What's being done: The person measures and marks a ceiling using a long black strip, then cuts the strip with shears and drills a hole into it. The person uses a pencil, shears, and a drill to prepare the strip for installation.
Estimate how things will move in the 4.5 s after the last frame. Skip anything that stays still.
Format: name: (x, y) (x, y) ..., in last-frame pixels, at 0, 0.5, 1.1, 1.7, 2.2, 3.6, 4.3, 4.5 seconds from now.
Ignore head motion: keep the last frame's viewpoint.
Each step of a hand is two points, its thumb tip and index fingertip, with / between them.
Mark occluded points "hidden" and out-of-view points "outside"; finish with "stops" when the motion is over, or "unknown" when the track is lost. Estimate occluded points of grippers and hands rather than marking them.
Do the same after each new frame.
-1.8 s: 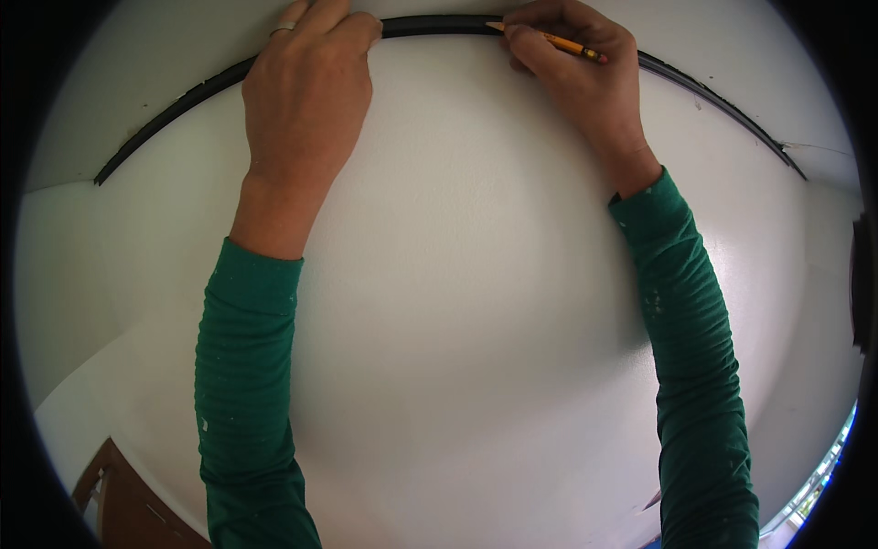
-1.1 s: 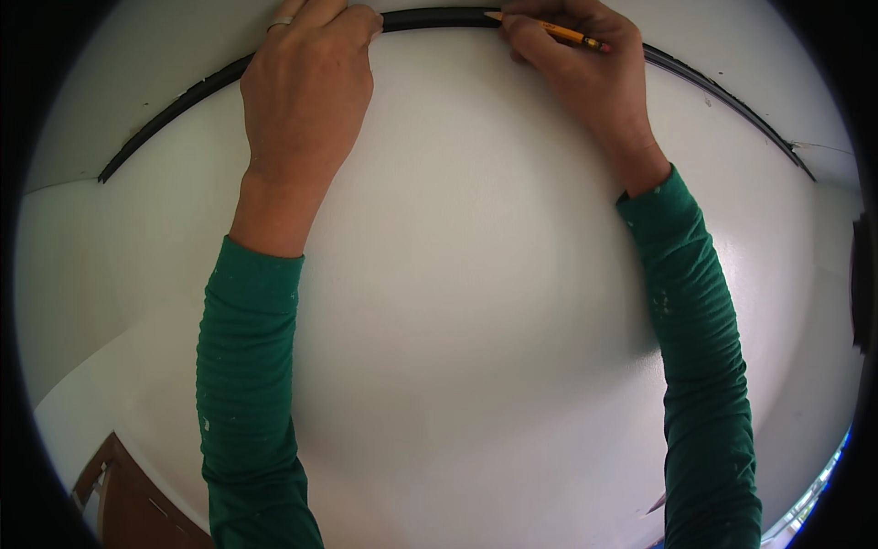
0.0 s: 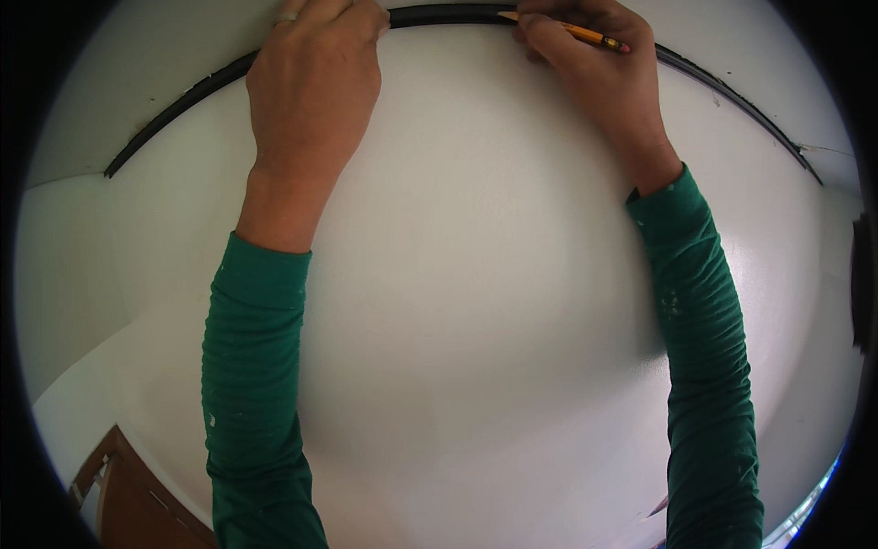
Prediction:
long black strip: (444, 14) (440, 19) (438, 19) (435, 20) (445, 23) (475, 40) stops
yellow pencil: (567, 30) (551, 37) (544, 36) (541, 39) (582, 44) (580, 47) stops
left hand: (371, 19)/(366, 32) (372, 15)/(367, 28) (370, 17)/(361, 29) (369, 17)/(360, 31) (369, 22)/(367, 23) (418, 45)/(398, 40) (413, 47)/(396, 40) (408, 49)/(393, 40)
right hand: (517, 24)/(527, 25) (517, 36)/(534, 42) (509, 33)/(529, 41) (506, 37)/(525, 45) (548, 28)/(556, 30) (545, 39)/(551, 46) (544, 44)/(551, 49) (539, 47)/(546, 51)

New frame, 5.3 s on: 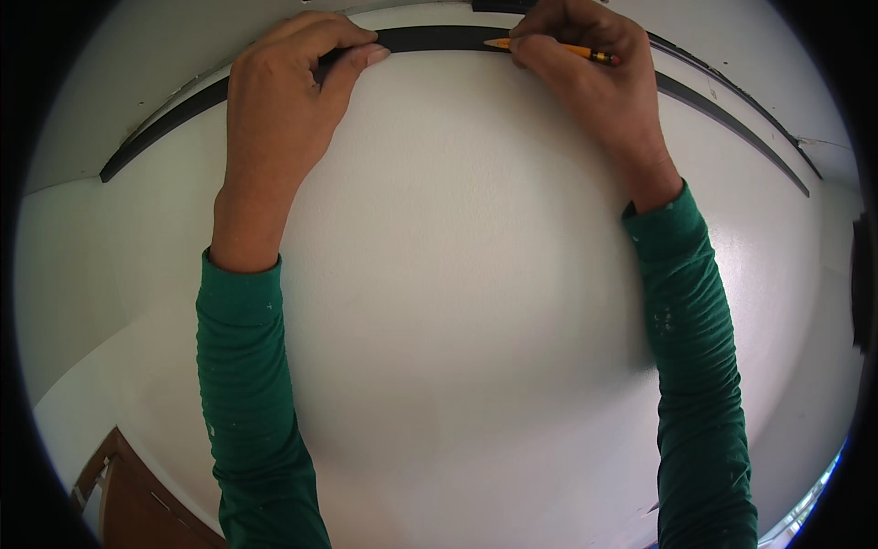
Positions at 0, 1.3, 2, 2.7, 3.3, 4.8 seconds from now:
yellow pencil: hidden (560, 48) (606, 62) (574, 34) (560, 40) (562, 45)
left hand: (368, 55)/(357, 44) (383, 54)/(368, 46) (380, 47)/(371, 23) (380, 53)/(367, 48) stops

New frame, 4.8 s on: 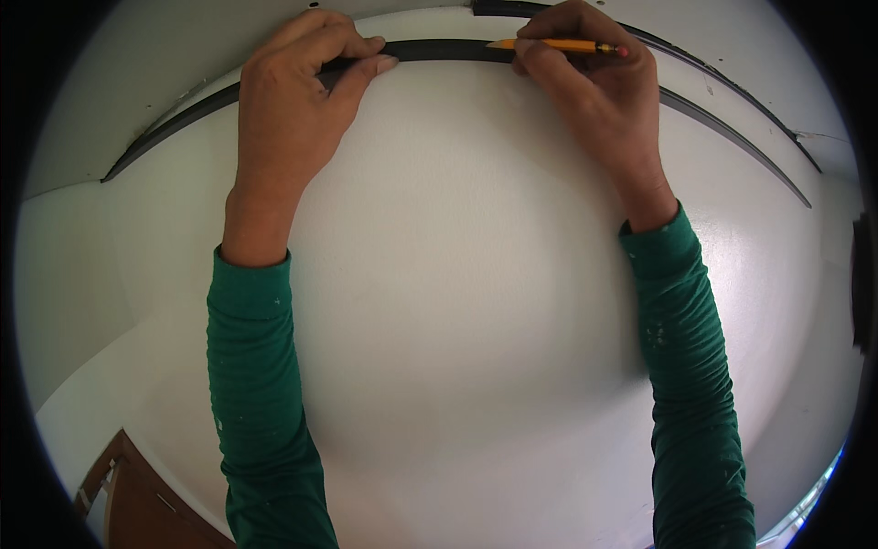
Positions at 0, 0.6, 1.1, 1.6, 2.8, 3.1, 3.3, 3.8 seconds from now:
long black strip: (444, 49) (450, 56) (468, 84) (525, 122) outside outside outside outside
yellow pencil: (560, 45) (718, 194) (730, 506) hidden hidden hidden hidden hidden
left hand: (377, 64)/(363, 49) (385, 64)/(377, 46) (348, 92)/(369, 66) (440, 116)/(456, 93) (676, 546)/(681, 546) outside outside outside
right hand: (521, 49)/(530, 50) (714, 198)/(707, 180) (731, 505)/(724, 502) outside unknown

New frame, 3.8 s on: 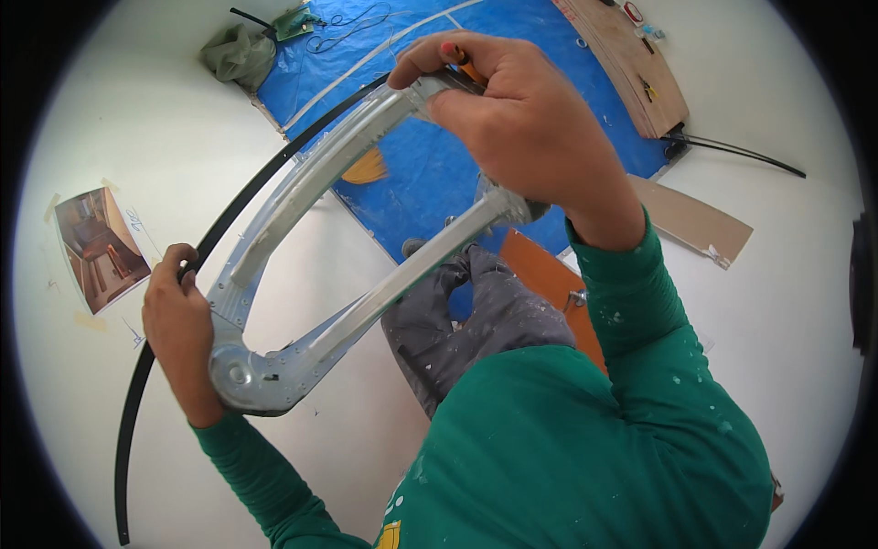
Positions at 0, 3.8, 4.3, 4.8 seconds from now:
long black strip: (213, 236) (625, 12) (655, 82) (704, 93)
yellow pencil: (466, 66) hidden hidden (675, 142)
brown wooden door: (562, 302) (597, 354) (554, 257) (554, 257)
left hand: (183, 279)/(186, 257) outside (653, 86)/(650, 89) (708, 102)/(706, 106)
right hand: (432, 100)/(402, 85) (573, 292)/(575, 288) (611, 242)/(614, 240) (673, 136)/(677, 134)

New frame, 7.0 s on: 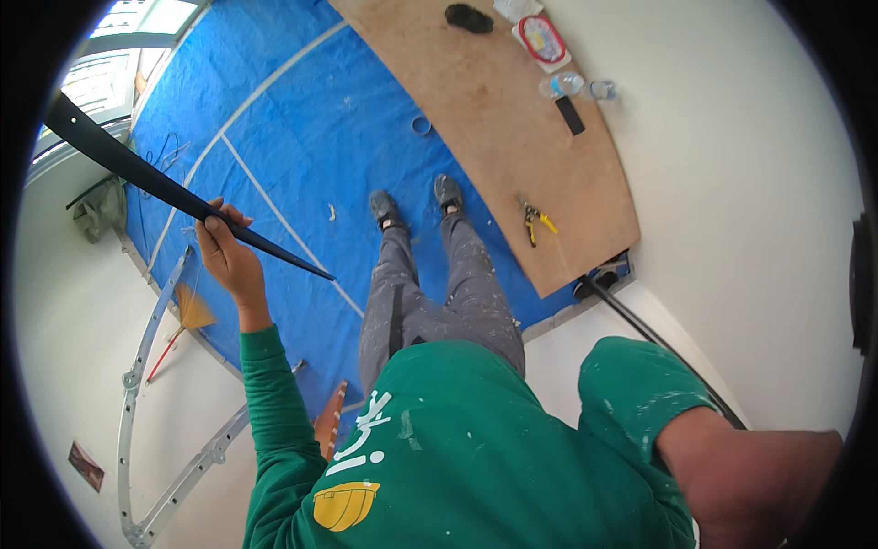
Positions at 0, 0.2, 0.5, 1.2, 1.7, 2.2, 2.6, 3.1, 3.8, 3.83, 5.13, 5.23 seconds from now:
long black strip: (206, 213) (223, 211) (286, 191) (357, 192) (281, 218) (200, 339) (183, 353) (153, 357) (161, 352) (162, 352) (170, 352) (170, 350)
yellow-handled shears: (532, 218) (532, 218) (531, 212) (535, 229) (480, 173) (346, 266) (258, 238) (209, 237) stops
left hand: (208, 219)/(222, 201) (226, 219)/(237, 205) (298, 211)/(306, 206) (365, 208)/(356, 203) (285, 243)/(282, 236) (205, 354)/(224, 347) (188, 365)/(192, 362) (162, 365)/(155, 367) (169, 356)/(159, 358) (171, 356)/(161, 358) (177, 354)/(170, 358) (178, 353)/(171, 357)

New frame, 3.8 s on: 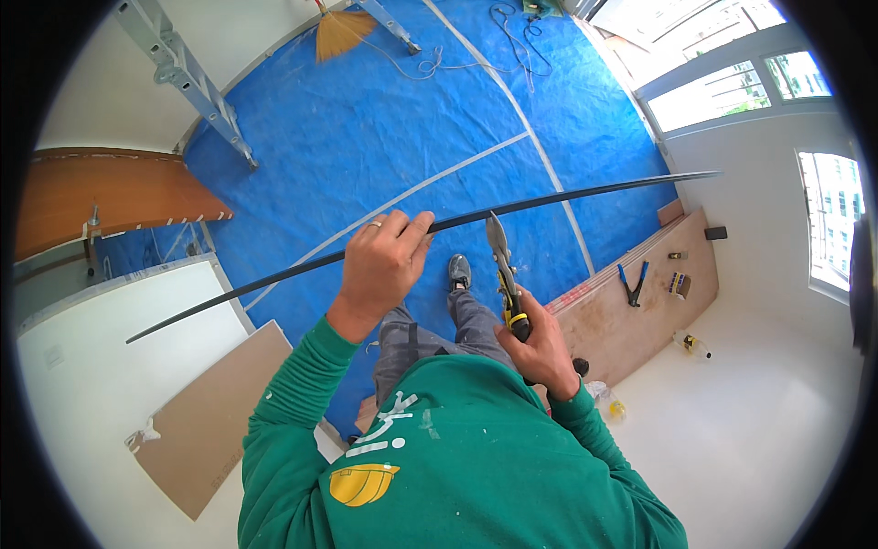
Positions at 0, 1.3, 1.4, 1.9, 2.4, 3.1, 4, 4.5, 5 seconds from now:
long black strip: (439, 225) (429, 224) (429, 224) (431, 237) (426, 239) (423, 247) (424, 254) (430, 260) (434, 262)
yellow-handled shears: (508, 281) (502, 271) (503, 271) (496, 282) (490, 284) (487, 286) (490, 291) stops
left hand: (429, 237)/(429, 215) (423, 236)/(419, 219) (422, 237)/(419, 220) (420, 249)/(417, 232) (414, 251)/(413, 232) (415, 260)/(412, 246) (417, 266)/(414, 256) (425, 269)/(420, 264) (431, 270)/(423, 269)
right hand: (499, 329)/(508, 288) (498, 321)/(508, 281) (498, 320)/(506, 283) (486, 323)/(496, 308) (486, 324)/(493, 306) (477, 325)/(490, 311) (482, 328)/(491, 324) (481, 323)/(495, 317) (484, 323)/(491, 315)

